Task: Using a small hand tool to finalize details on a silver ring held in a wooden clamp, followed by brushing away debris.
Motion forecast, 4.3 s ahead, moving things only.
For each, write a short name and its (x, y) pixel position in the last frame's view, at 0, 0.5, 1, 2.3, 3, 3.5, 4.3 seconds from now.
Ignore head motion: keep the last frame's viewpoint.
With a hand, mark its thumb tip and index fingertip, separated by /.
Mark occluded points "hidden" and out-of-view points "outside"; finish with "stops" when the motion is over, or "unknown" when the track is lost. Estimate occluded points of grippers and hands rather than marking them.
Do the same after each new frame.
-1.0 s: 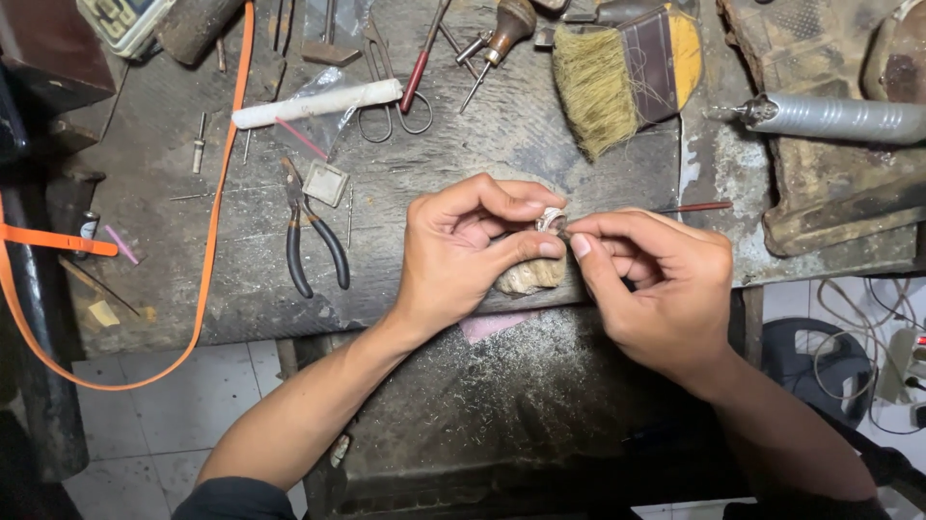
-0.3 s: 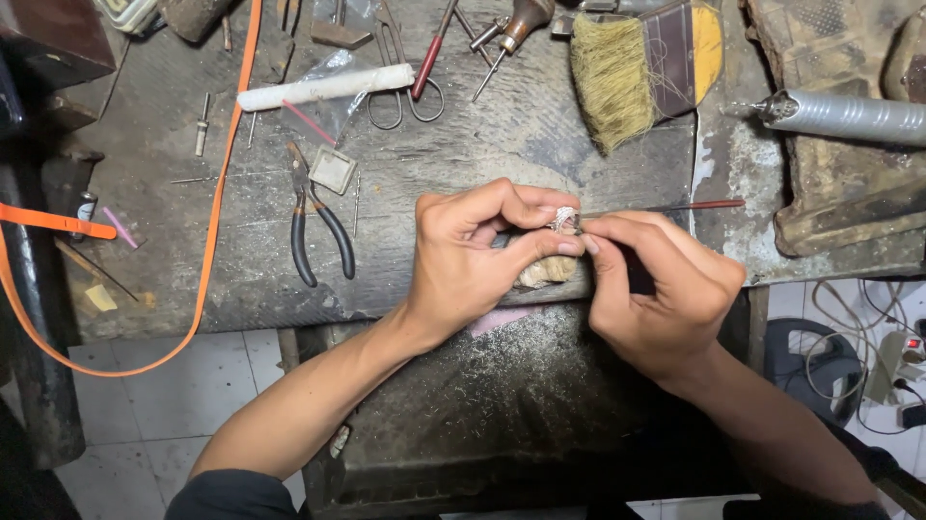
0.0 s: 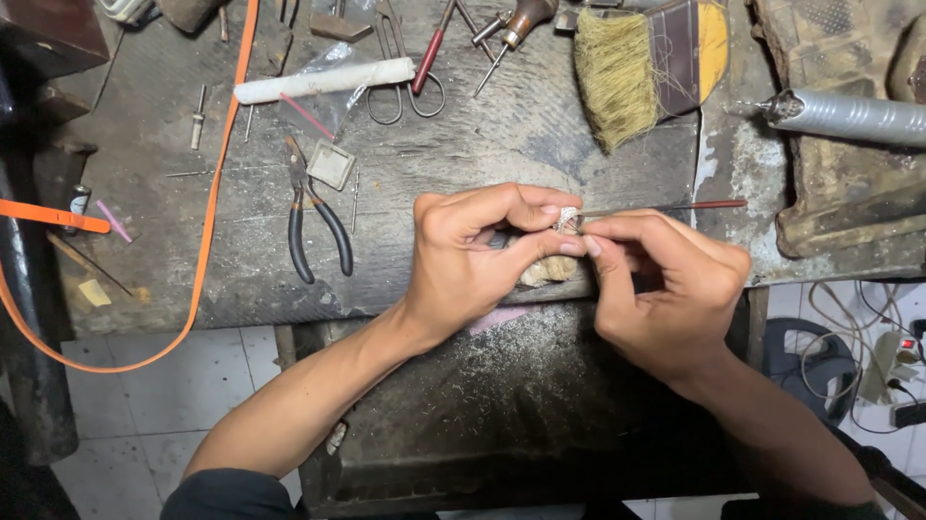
silver ring: (569, 220) (575, 218) (574, 224) (564, 234) (541, 210) (488, 357) hidden
wide brush with yellow handle: (653, 66) (653, 66) (653, 66) (653, 66) (653, 66) (711, 152) (532, 402)
left hand: (583, 244)/(547, 234) (574, 233)/(543, 235) (573, 240)/(537, 238) (568, 248)/(544, 189) (542, 222)/(545, 192) (501, 369)/(495, 342) (470, 360)/(477, 334)
right hand: (597, 228)/(592, 236) (603, 227)/(593, 232) (617, 221)/(597, 232) (595, 223)/(588, 223) (647, 130)/(670, 101) (699, 158)/(793, 135) (605, 425)/(624, 414)

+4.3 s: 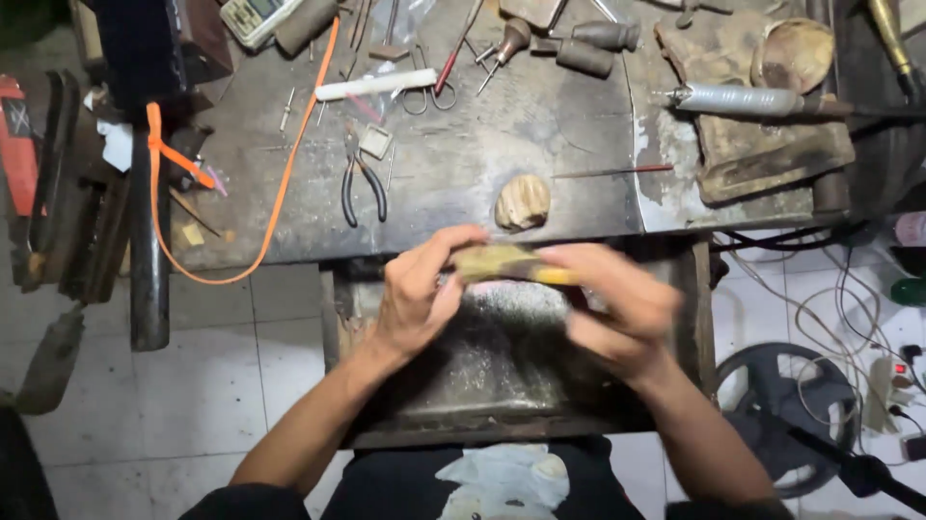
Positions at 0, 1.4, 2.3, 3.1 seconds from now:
wide brush with yellow handle: (518, 266) (522, 241) (516, 251) (615, 156)
left hand: (477, 258)/(481, 230) (482, 253)/(475, 241) (487, 242)/(487, 227) (482, 251)/(477, 245)
right hand: (569, 283)/(577, 260) (599, 286)/(575, 237) (605, 275)/(584, 238) (610, 186)/(639, 201)

